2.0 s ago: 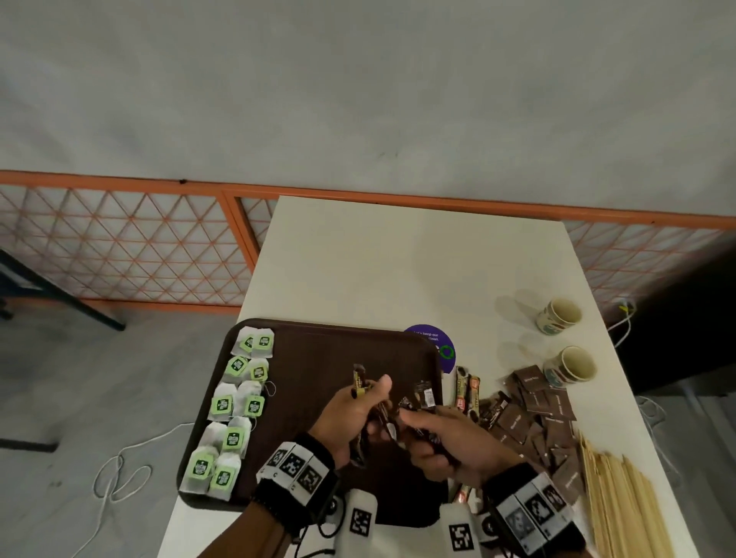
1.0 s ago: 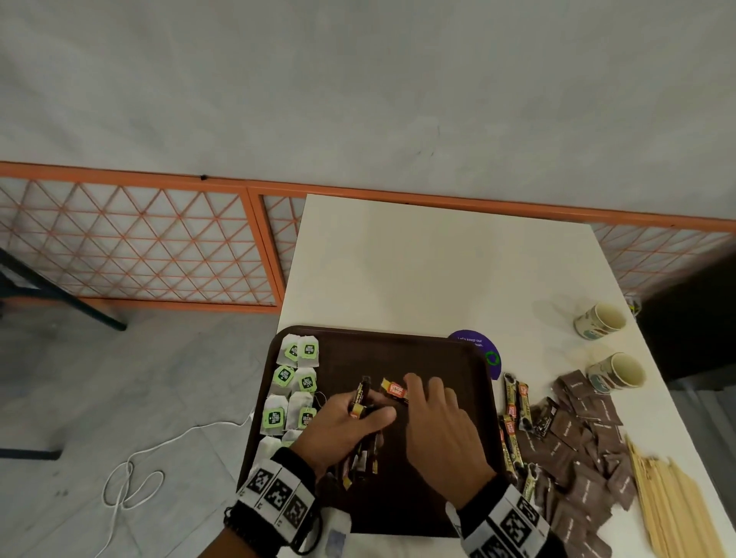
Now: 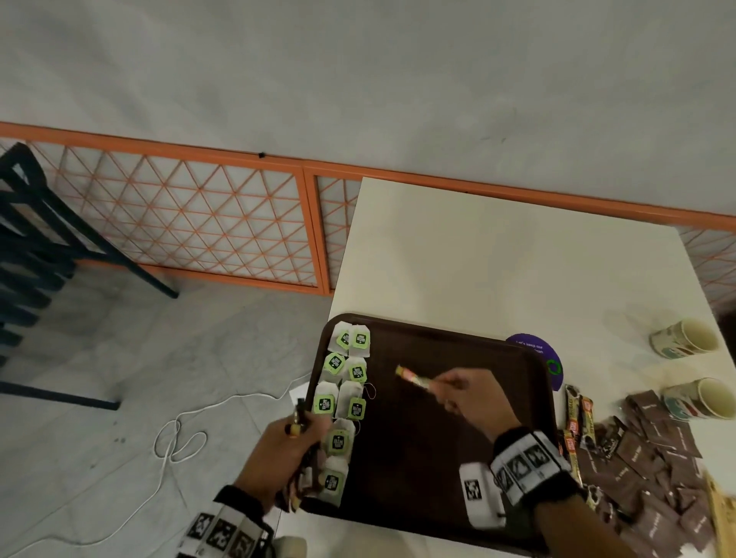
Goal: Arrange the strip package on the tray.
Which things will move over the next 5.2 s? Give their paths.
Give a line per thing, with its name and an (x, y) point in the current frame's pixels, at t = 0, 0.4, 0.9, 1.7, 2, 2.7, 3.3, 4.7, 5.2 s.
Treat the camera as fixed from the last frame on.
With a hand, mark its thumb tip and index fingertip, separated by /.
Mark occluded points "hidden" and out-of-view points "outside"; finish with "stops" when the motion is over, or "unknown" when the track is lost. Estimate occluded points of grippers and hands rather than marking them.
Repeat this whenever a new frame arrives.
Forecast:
bunch of stick sachets: (299, 451) (292, 417) (312, 403) (331, 399) (324, 398) (340, 408) (317, 422) (336, 396) (352, 391)
yellow coffee stick sachet: (415, 379) (399, 346) (394, 338) stops
yellow coffee stick sachet: hidden hidden hidden (368, 379) (379, 375) (382, 411) (395, 355) stops
yellow coffee stick sachet: hidden hidden hidden hidden hidden hidden hidden (385, 405) (391, 439)
left hand: (331, 421)/(331, 439) (318, 389)/(319, 403) (330, 366)/(336, 372) (352, 362)/(362, 361) (352, 369)/(357, 362) (374, 392)/(375, 388) (344, 404)/(346, 414) (369, 397)/(367, 407) (383, 397)/(384, 401)
right hand: (432, 393)/(433, 393) (412, 347)/(414, 339) (397, 341)/(399, 331) (387, 387)/(375, 379) (407, 373)/(398, 364) (377, 420)/(381, 434) (413, 358)/(427, 352) (401, 391)/(394, 402) (381, 423)/(379, 429)

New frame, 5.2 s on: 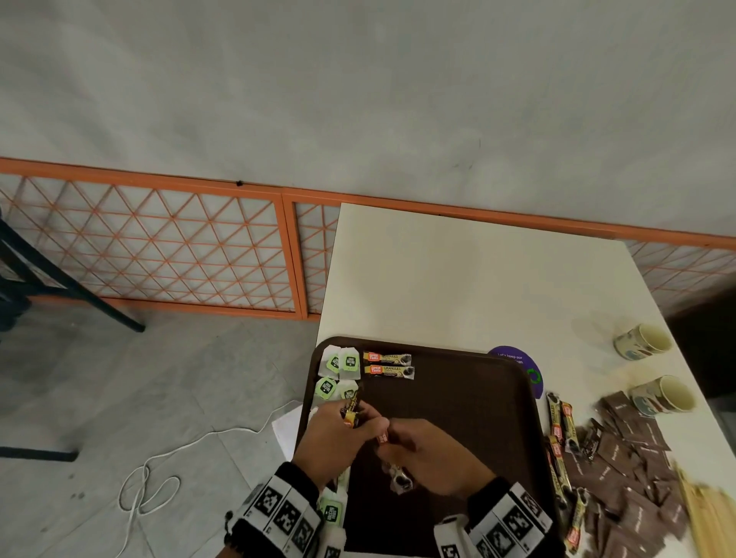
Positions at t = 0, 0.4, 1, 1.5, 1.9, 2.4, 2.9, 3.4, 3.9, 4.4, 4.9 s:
bunch of stick sachets: (350, 414) (315, 422) (308, 431) (314, 432) (334, 440) (338, 425) (324, 419) (304, 427) (308, 418) hidden hidden
yellow coffee stick sachet: (392, 460) (403, 395) (380, 386) stops
yellow coffee stick sachet: hidden hidden hidden hidden (348, 422) (374, 447) (365, 435) (383, 401) (373, 395) (378, 408) (378, 408)
yellow coffee stick sachet: hidden hidden hidden hidden hidden hidden hidden hidden hidden (336, 422) (385, 425)
yellow coffee stick sachet: hidden hidden hidden hidden hidden hidden hidden hidden hidden (308, 386) (306, 425)
left hand: (381, 417)/(382, 422) (347, 412)/(346, 424) (339, 413)/(338, 432) (314, 382)/(333, 397) (335, 382)/(359, 401) (364, 426)/(366, 438) (345, 416)/(352, 430) (327, 426)/(326, 444) (322, 403)/(337, 426) (314, 379)/(337, 402) (339, 425)/(340, 443)
right hand: (381, 445)/(379, 451) (404, 393)/(404, 389) (393, 387)/(383, 386) (354, 410)/(359, 414) (360, 430)/(360, 423) (386, 437)/(382, 433) (384, 421)/(380, 420) (402, 393)/(410, 391) (382, 396)/(377, 393) (345, 437)/(350, 428) (408, 427)/(405, 423)

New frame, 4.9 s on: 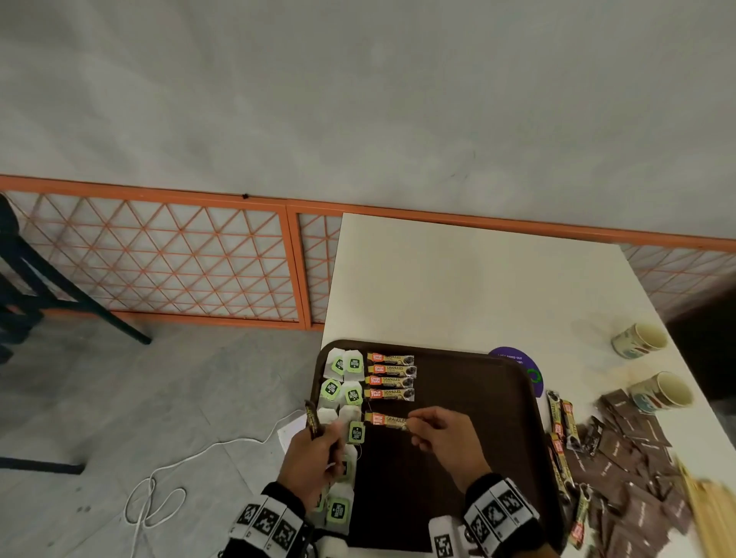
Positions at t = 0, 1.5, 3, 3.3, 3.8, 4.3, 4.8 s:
yellow coffee stick sachet: (389, 421) (385, 403) stops
yellow coffee stick sachet: (313, 422) (325, 428) (339, 422) (363, 435) (380, 439) (390, 434) (385, 419)
left hand: (344, 422)/(346, 439) (337, 447)/(349, 431) (352, 462)/(370, 434) (362, 436)/(379, 431) (354, 436)/(361, 427) (340, 446)/(343, 445) (346, 448)/(349, 449)
right hand: (411, 424)/(408, 420) (392, 406)/(381, 395) (372, 385)/(368, 383) (374, 412)/(371, 410) (398, 437)/(395, 430) (408, 428)/(411, 422) (390, 423)/(387, 411)

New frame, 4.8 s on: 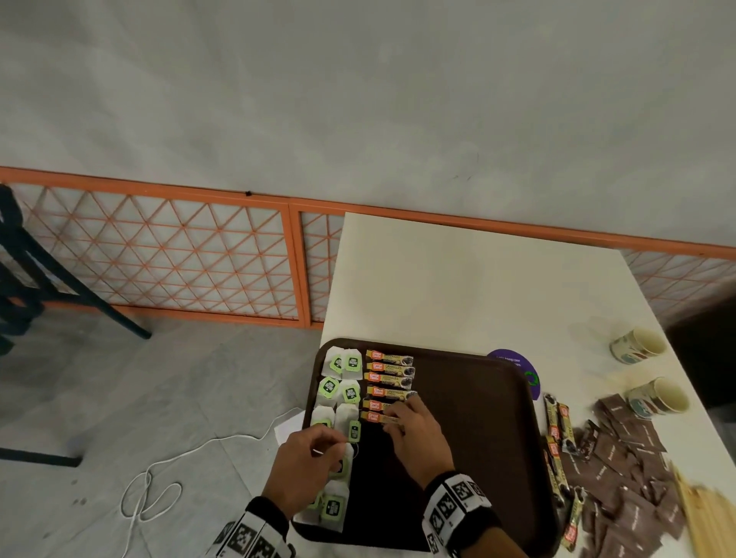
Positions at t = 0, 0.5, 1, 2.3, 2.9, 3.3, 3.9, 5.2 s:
yellow coffee stick sachet: hidden hidden hidden hidden hidden hidden (539, 461) (393, 480)
bunch of stick sachets: (557, 433) (557, 433) (548, 458) (557, 455) (663, 450) (610, 419) (595, 411) (440, 463)
left hand: (343, 446)/(346, 447) (473, 473)/(459, 486) (564, 497)/(550, 500) (568, 531)/(541, 498) (595, 527)/(577, 508) (602, 517)/(580, 511) (543, 465)/(555, 460) (382, 470)/(378, 474)
right hand: (387, 422)/(384, 410) (580, 438)/(581, 442) (558, 421)/(563, 401) (556, 467)/(568, 454) (652, 443)/(650, 453) (618, 429)/(605, 417) (589, 429)/(595, 427) (413, 474)/(421, 488)

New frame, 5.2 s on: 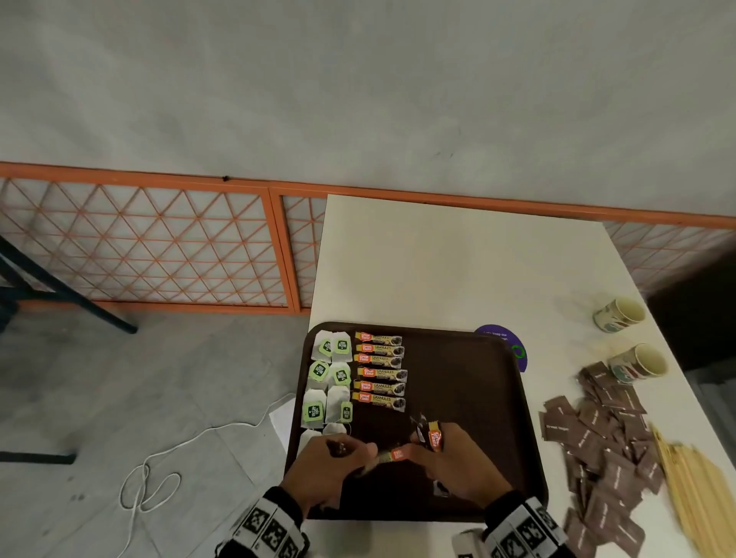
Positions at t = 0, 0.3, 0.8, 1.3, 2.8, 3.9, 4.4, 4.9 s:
yellow coffee stick sachet: (385, 457) (389, 489) (384, 434) (373, 427) (377, 414) stops
yellow coffee stick sachet: (337, 449) (332, 447) (325, 445) (288, 439) (364, 424) (370, 453) (378, 439) (362, 429)
bunch of stick sachets: (431, 437) (414, 438) (432, 437) (420, 419) (410, 455) (421, 460) (421, 419) (383, 426)
left hand: (374, 447)/(371, 452) (397, 480)/(388, 481) (356, 437)/(359, 444) (322, 427)/(326, 438) (347, 409)/(360, 429) (370, 438)/(370, 446) (326, 451)/(318, 469) (327, 449)/(318, 468)
right hand: (405, 449)/(413, 462) (384, 453)/(392, 465) (405, 429)/(401, 447) (399, 414)/(403, 429) (400, 448)/(384, 431) (387, 460)/(389, 482) (405, 436)/(420, 429) (375, 429)/(374, 411)

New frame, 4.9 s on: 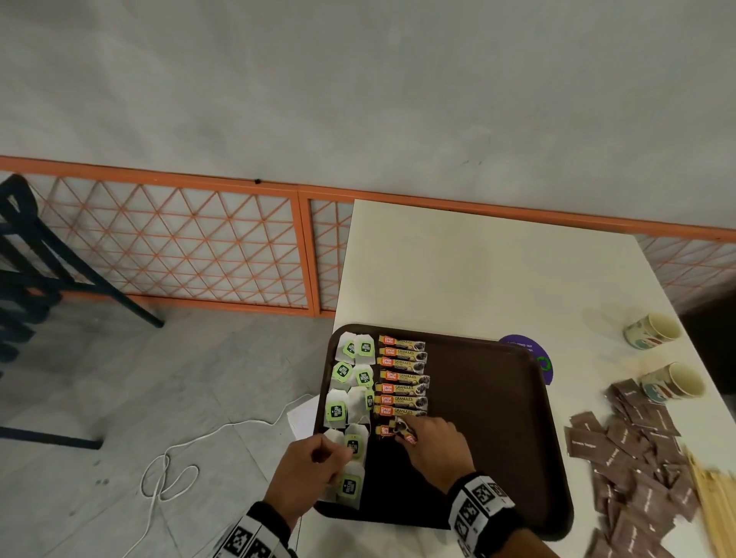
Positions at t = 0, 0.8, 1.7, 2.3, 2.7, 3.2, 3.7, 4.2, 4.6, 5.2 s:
yellow coffee stick sachet: (388, 430) (433, 442) stops
yellow coffee stick sachet: hidden (426, 472) (409, 456) (390, 451) (393, 451) (398, 452) (404, 452) (404, 452) (404, 452) hidden
yellow coffee stick sachet: hidden hidden hidden hidden hidden hidden (441, 439) (411, 479) (398, 469) (401, 470)
yellow coffee stick sachet: hidden hidden hidden hidden hidden (417, 446) (400, 429) (353, 405) (345, 421) (388, 445)
bunch of stick sachets: (405, 430) (415, 473) (454, 444) (412, 446) (417, 467) (456, 461) (503, 508) hidden hidden hidden
left hand: (351, 448)/(341, 466) (416, 451)/(412, 444) (373, 443)/(372, 448) (373, 444)/(367, 450) (415, 447)/(418, 440) (396, 445)/(395, 437) (385, 444)/(398, 435) (364, 411)/(365, 432) (360, 424)/(359, 445) (387, 444)/(390, 446)
right hand: (397, 433)/(396, 414) (394, 493)/(404, 506) (428, 448)/(430, 466) (400, 456)/(407, 442) (397, 474)/(402, 456) (421, 454)/(422, 457) (467, 442)/(456, 439) (422, 483)/(422, 475) (402, 478)/(401, 466) (404, 435)/(397, 441)

